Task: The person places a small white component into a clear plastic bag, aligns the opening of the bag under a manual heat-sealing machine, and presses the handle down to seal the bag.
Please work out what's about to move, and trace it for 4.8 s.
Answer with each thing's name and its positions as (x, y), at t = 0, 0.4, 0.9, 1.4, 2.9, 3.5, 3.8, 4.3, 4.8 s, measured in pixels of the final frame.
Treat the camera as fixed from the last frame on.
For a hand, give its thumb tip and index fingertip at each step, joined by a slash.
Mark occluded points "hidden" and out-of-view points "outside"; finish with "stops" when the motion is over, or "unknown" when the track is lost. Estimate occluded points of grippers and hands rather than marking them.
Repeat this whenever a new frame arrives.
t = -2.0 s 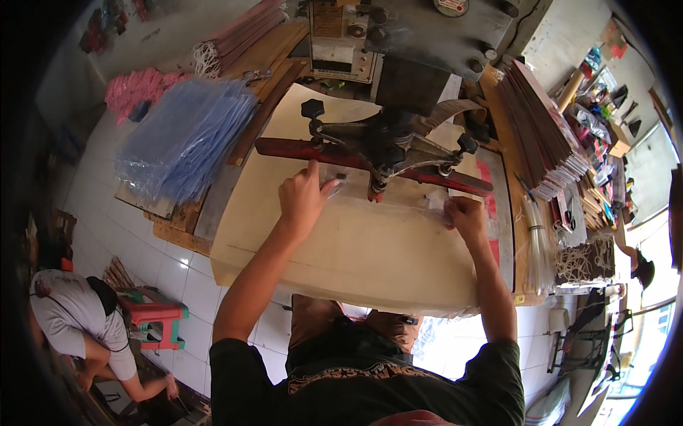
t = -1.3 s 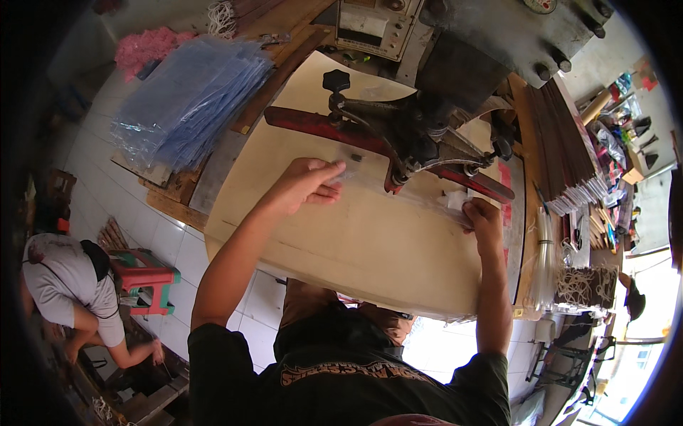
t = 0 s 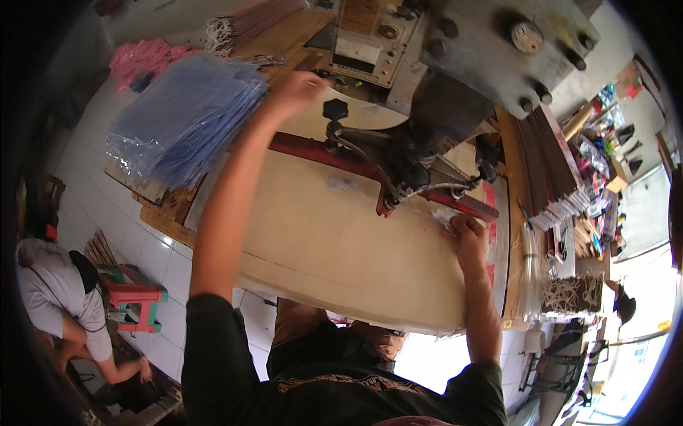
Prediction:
clear plastic bag: (393, 197) (396, 186) (394, 180) (401, 183) (400, 191) (404, 192) (405, 195) (406, 192) (402, 187)
left hand: (330, 84)/(318, 96) (356, 124)/(354, 121) (367, 105)/(373, 106) (384, 111)/(391, 107) (343, 178)/(333, 178) (344, 183)/(334, 181) (345, 180)/(336, 179) (332, 188)/(338, 187) (334, 180)/(340, 180)

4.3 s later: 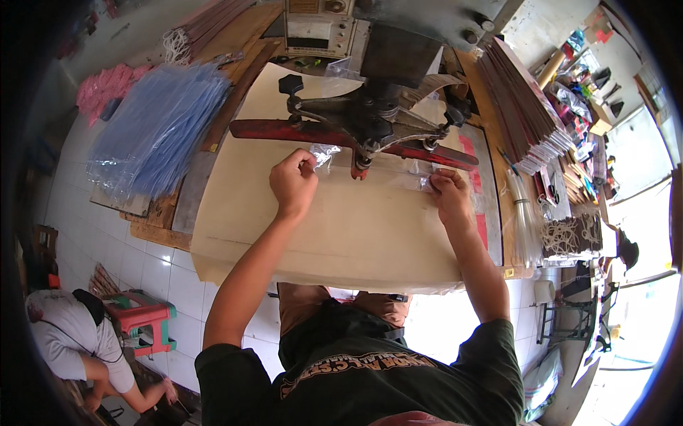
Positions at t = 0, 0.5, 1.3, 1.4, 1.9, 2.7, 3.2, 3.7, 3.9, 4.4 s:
clear plastic bag: (380, 155) (375, 151) (371, 140) (366, 137) (360, 113) (360, 91) (350, 91) (367, 101) (359, 102) (362, 105)
left hand: (306, 165)/(311, 163) (306, 157)/(312, 156) (284, 59)/(286, 66) (312, 67)/(306, 72) (337, 68)/(342, 57) (331, 53)/(330, 43) (319, 59)/(321, 48) (254, 101)/(251, 96) (293, 156)/(287, 154) (306, 151)/(299, 145)
right hand: (435, 176)/(437, 171) (433, 169)/(435, 163) (433, 168)/(436, 167) (433, 168)/(435, 165) (438, 168)/(440, 162) (440, 164)/(437, 159) (420, 184)/(418, 156) (423, 183)/(419, 157) (419, 182)/(412, 158) (415, 180)/(416, 161)

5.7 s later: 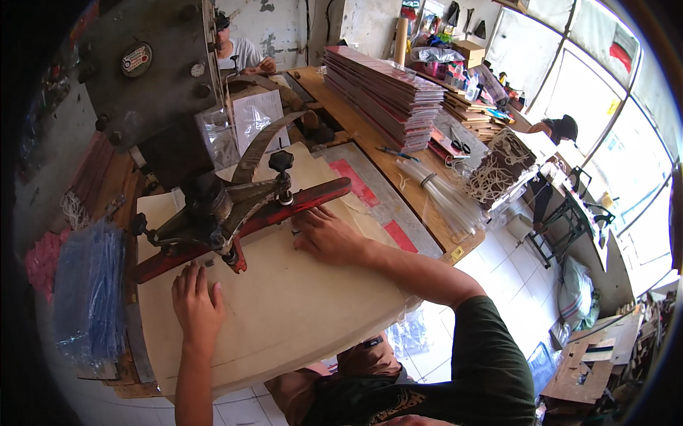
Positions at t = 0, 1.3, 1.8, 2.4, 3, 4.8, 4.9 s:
clear plastic bag: (243, 176) (244, 175) (244, 175) (231, 195) (228, 200) (234, 206) (234, 206)
left hand: (214, 286)/(200, 270) (216, 287)/(201, 262) (217, 287)/(202, 261) (216, 280)/(204, 254) (217, 282)/(204, 258) stops
right hand: (298, 242)/(295, 223) (300, 246)/(297, 222) (300, 245)/(298, 224) (314, 233)/(299, 217) (313, 236)/(306, 212) (319, 227)/(309, 213) (321, 224)/(311, 211)

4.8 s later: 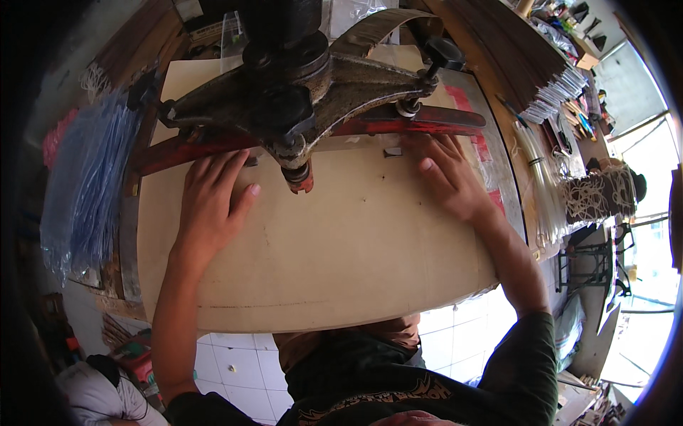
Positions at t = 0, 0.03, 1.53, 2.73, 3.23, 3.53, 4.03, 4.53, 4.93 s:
clear plastic bag: (312, 91) (312, 90) (327, 107) (331, 111) stops
left hand: (251, 188)/(237, 155) (251, 189)/(237, 156) (252, 193)/(243, 160) (240, 194)/(239, 171) (243, 197)/(244, 169) (242, 202)/(244, 180) (244, 199)/(245, 174) (242, 200)/(244, 179) (242, 202)/(244, 181)
right hand: (423, 161)/(411, 136) (427, 158)/(414, 135) (418, 145)/(416, 134) (409, 144)/(407, 140) (412, 147)/(412, 141) stops

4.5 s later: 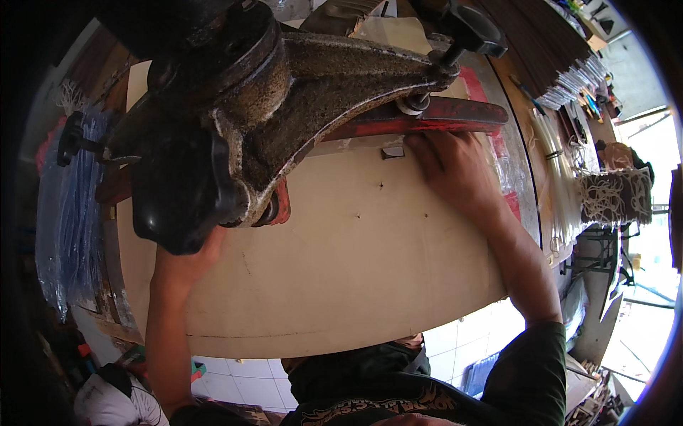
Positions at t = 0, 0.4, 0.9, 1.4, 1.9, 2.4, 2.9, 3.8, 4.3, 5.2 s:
clear plastic bag: (318, 100) (317, 101) (310, 102) (303, 109) (304, 108) (290, 92) (282, 86) (280, 95) (277, 97) (296, 88)
left hand: (220, 215)/(220, 192) (221, 217)/(220, 194) (221, 217)/(216, 181) (224, 213)/(212, 178) (226, 207)/(214, 170) (225, 205)/(210, 171) (227, 209)/(213, 180) (225, 199)/(214, 159) stops
right hand: (415, 140)/(414, 131) (415, 144)/(414, 140) (423, 148)/(417, 142) (429, 147)/(418, 130) (441, 154)/(414, 133) (437, 152)/(412, 128) (435, 152)/(420, 135) (430, 143)/(415, 123) (428, 143)/(417, 124) (428, 160)/(420, 126)

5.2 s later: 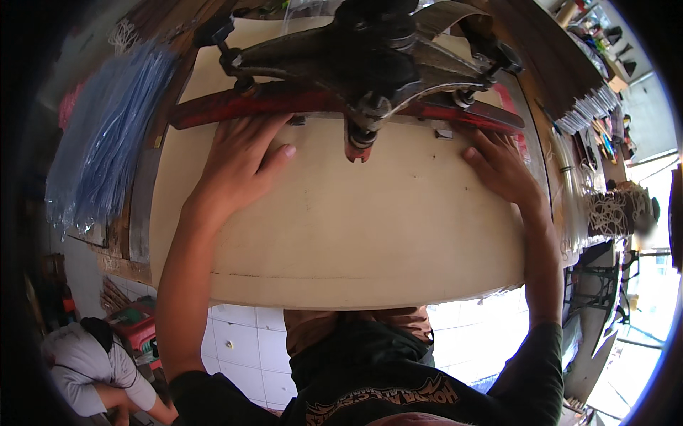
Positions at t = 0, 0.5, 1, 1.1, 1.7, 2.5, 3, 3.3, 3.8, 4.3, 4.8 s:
clear plastic bag: (371, 69) (374, 65) (376, 63) (375, 63) (378, 63) (375, 70) (366, 79) (366, 78) (366, 74) (357, 65) (359, 68)
left hand: (286, 151)/(284, 113) (275, 151)/(275, 114) (275, 153)/(271, 117) (275, 152)/(271, 117) (274, 152)/(275, 113) (266, 152)/(269, 114) (279, 145)/(280, 110) (274, 146)/(279, 109) (281, 151)/(281, 114) (287, 155)/(281, 116) (287, 155)/(282, 118)
right hand: (465, 151)/(460, 124) (448, 175)/(454, 128) (441, 174)/(453, 125) (442, 173)/(453, 125) (445, 171)/(455, 127) (445, 169)/(452, 129) (446, 153)/(445, 121) (447, 160)/(449, 119) (448, 166)/(455, 122) (449, 164)/(453, 127) (451, 163)/(455, 131)

